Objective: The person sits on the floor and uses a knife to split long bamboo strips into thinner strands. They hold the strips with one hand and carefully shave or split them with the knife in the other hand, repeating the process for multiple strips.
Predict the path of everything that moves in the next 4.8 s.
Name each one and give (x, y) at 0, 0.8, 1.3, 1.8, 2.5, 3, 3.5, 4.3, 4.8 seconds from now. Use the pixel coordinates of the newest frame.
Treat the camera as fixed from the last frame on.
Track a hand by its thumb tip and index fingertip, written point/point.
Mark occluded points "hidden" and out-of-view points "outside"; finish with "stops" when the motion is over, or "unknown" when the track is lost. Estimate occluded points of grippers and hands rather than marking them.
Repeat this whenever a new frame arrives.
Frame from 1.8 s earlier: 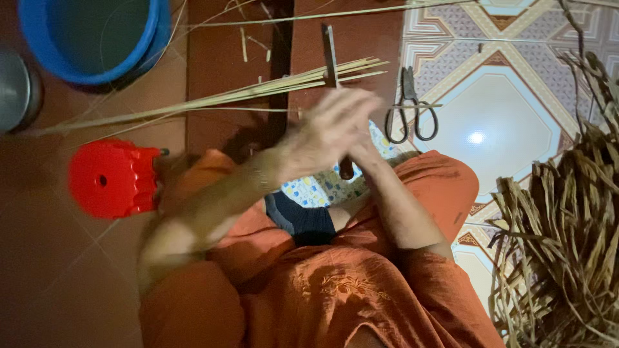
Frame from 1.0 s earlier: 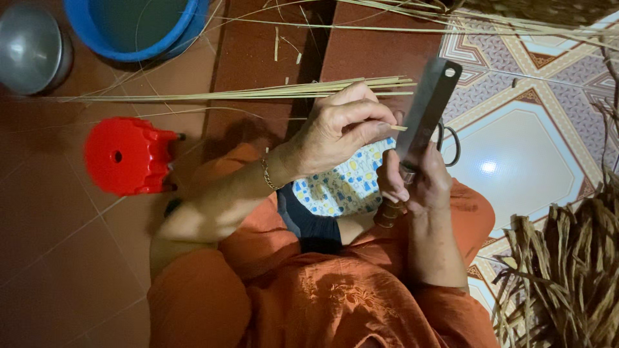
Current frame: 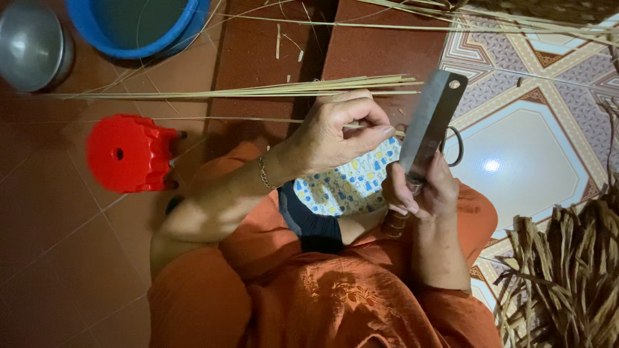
left hand: (390, 133)/(386, 130) (392, 141)/(395, 135) (393, 143)/(397, 138) (393, 147)/(395, 140) (386, 140)/(389, 132) (382, 141)/(385, 139) (379, 134)/(375, 131) (382, 131)/(375, 133) (384, 137)/(375, 140)
right hand: (445, 156)/(399, 128) (445, 168)/(392, 141) (444, 169)/(397, 146) (444, 165)/(395, 149) (443, 166)/(422, 131) (444, 158)/(393, 130) (441, 152)/(404, 132) (443, 149)/(396, 126) (443, 147)/(386, 131)

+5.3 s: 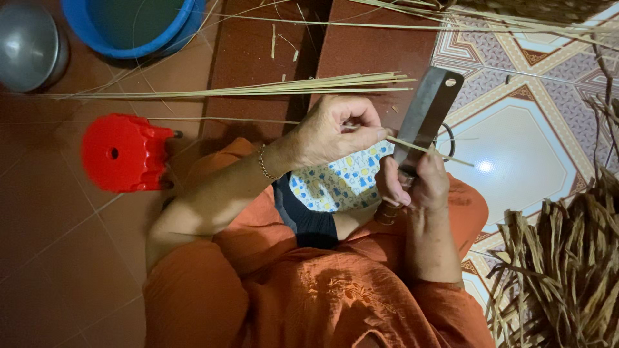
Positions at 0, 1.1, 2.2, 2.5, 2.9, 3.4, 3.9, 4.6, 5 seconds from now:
broad knife with wooden handle: (418, 135) (422, 137) (398, 159) (344, 311) (381, 316) (541, 162) (489, 85) (509, 134) (417, 127)
long thin bamboo strip: (292, 123) (286, 122) (284, 123) (305, 159) (311, 160) (368, 160) (388, 132) (384, 111) (392, 113)
left hand: (383, 134)/(373, 138) (377, 140)/(377, 138) (365, 168)/(363, 168) (347, 242)/(349, 230) (345, 250)/(356, 235) (352, 164)/(352, 163) (374, 132)/(380, 133) (377, 113)/(378, 110) (393, 120)/(372, 114)
right hand: (434, 154)/(385, 130) (439, 159)/(390, 133) (403, 172)/(372, 173) (386, 288)/(356, 268) (425, 304)/(385, 275) (555, 179)/(513, 160) (514, 98)/(472, 104) (524, 138)/(465, 96) (435, 144)/(404, 130)

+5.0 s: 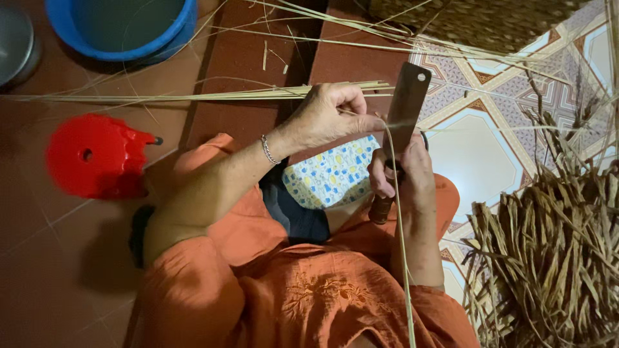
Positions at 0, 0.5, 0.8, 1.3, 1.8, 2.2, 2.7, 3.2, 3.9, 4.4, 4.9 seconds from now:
broad knife with wooden handle: (399, 130) (433, 112) (424, 104) (421, 97) (418, 95) (422, 98) (393, 99) (402, 178) (481, 221) (481, 141) (453, 111)
long thin bamboo strip: (377, 119) (364, 98) (366, 99) (357, 94) (342, 93) (335, 92) (364, 86) (372, 193) (383, 229) (356, 149) (355, 133)
left hand: (377, 126)/(357, 121) (352, 97)/(350, 97) (358, 98)/(355, 97) (349, 95)/(342, 94) (335, 96)/(334, 93) (328, 95)/(326, 91) (358, 87)/(356, 86) (357, 192)/(357, 184) (331, 172)/(338, 161) (346, 144)/(346, 143) (345, 132)/(346, 129)
right hand: (416, 144)/(387, 134) (451, 118)/(415, 104) (441, 104)/(411, 106) (439, 97)/(414, 115) (434, 93)/(415, 100) (438, 93)/(417, 100) (411, 98)/(381, 94) (414, 194)/(377, 186) (480, 218)/(432, 204) (500, 150)/(463, 130) (474, 116)/(442, 105)

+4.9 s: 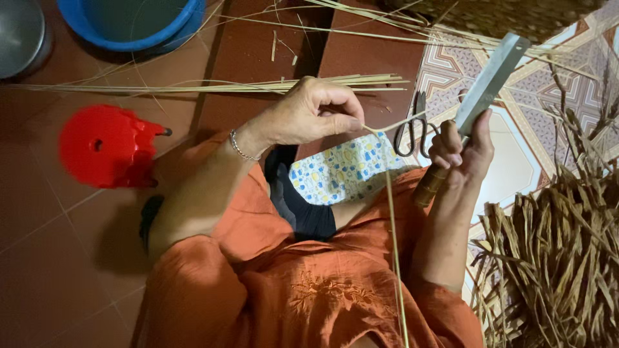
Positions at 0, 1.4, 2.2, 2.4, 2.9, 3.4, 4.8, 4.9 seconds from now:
broad knife with wooden handle: (474, 106) (488, 123) (423, 131) (428, 131) (427, 122) (425, 122) (428, 160) (410, 197)
long thin bamboo strip: (368, 129) (377, 106) (393, 126) (387, 120) (379, 115) (371, 114) (411, 165) (394, 206)
left hand: (360, 129)/(360, 126) (372, 107)/(365, 107) (384, 126)/(374, 126) (379, 122)/(370, 121) (369, 113)/(367, 112) (361, 114)/(359, 112) (403, 163)/(393, 160) (401, 205)/(394, 199)
right hand: (496, 111)/(463, 100) (498, 132)/(460, 103) (438, 142)/(412, 132) (446, 131)/(418, 143) (444, 117)/(421, 146) (441, 114)/(421, 134) (449, 189)/(394, 175) (443, 223)/(390, 209)

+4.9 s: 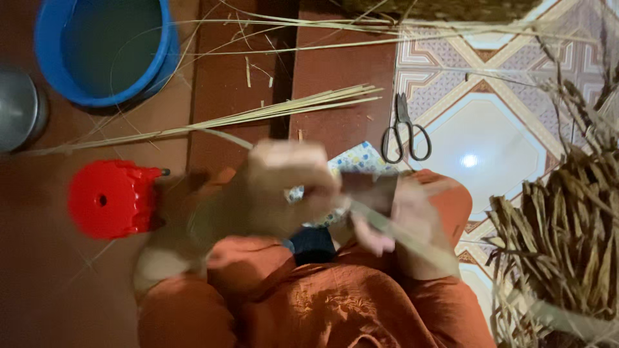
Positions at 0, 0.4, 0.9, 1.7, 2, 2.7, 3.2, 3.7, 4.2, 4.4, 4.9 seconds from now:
broad knife with wooden handle: (369, 193) (338, 333) (471, 154) (484, 145) (387, 151) (382, 142) (419, 98) (404, 80) (407, 71) (410, 73) (362, 84)
long thin bamboo strip: (350, 205) (333, 314) (354, 187) (343, 144) (358, 155) (359, 149) (331, 115) (324, 101) (313, 89) (311, 87) (321, 79)
left hand: (348, 203)/(342, 199) (314, 291)/(315, 268) (337, 185)/(320, 190) (335, 150)/(311, 155) (348, 154)/(325, 156) (337, 151)/(321, 148) (313, 119)/(311, 120) (313, 103)/(314, 103) (303, 92)/(295, 93) (299, 90)/(292, 91) (310, 80)/(301, 83)
right hand: (400, 212)/(357, 208) (419, 200)/(366, 195) (474, 161)/(417, 146) (486, 147)/(429, 113) (406, 165)/(359, 144) (407, 157)/(367, 145) (440, 106)/(401, 101) (425, 80)/(393, 87) (425, 68)/(398, 79) (426, 68)/(405, 77) (381, 87)/(349, 81)

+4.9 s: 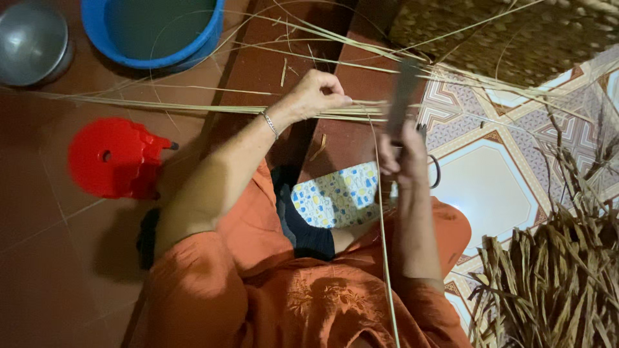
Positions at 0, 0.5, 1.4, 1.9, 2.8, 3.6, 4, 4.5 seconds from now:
broad knife with wooden handle: (399, 116) (378, 116) (398, 115) (408, 106) (403, 168) (494, 213) (486, 162) (490, 123)
long thin bamboo strip: (358, 102) (365, 107) (360, 100) (349, 87) (373, 179) (344, 170) (351, 146) (340, 110)
left hand: (348, 101)/(339, 101) (354, 106)/(343, 104) (348, 99)/(346, 98) (341, 89)/(340, 88) (372, 177)/(371, 174) (333, 152)/(329, 146) (344, 143)/(338, 139) (329, 104)/(327, 103)
right hand: (416, 123)/(387, 110) (393, 116)/(371, 117) (411, 107)/(390, 105) (422, 95)/(399, 103) (419, 177)/(371, 178) (487, 194)/(436, 184) (503, 172)/(463, 153) (505, 139)/(477, 117)

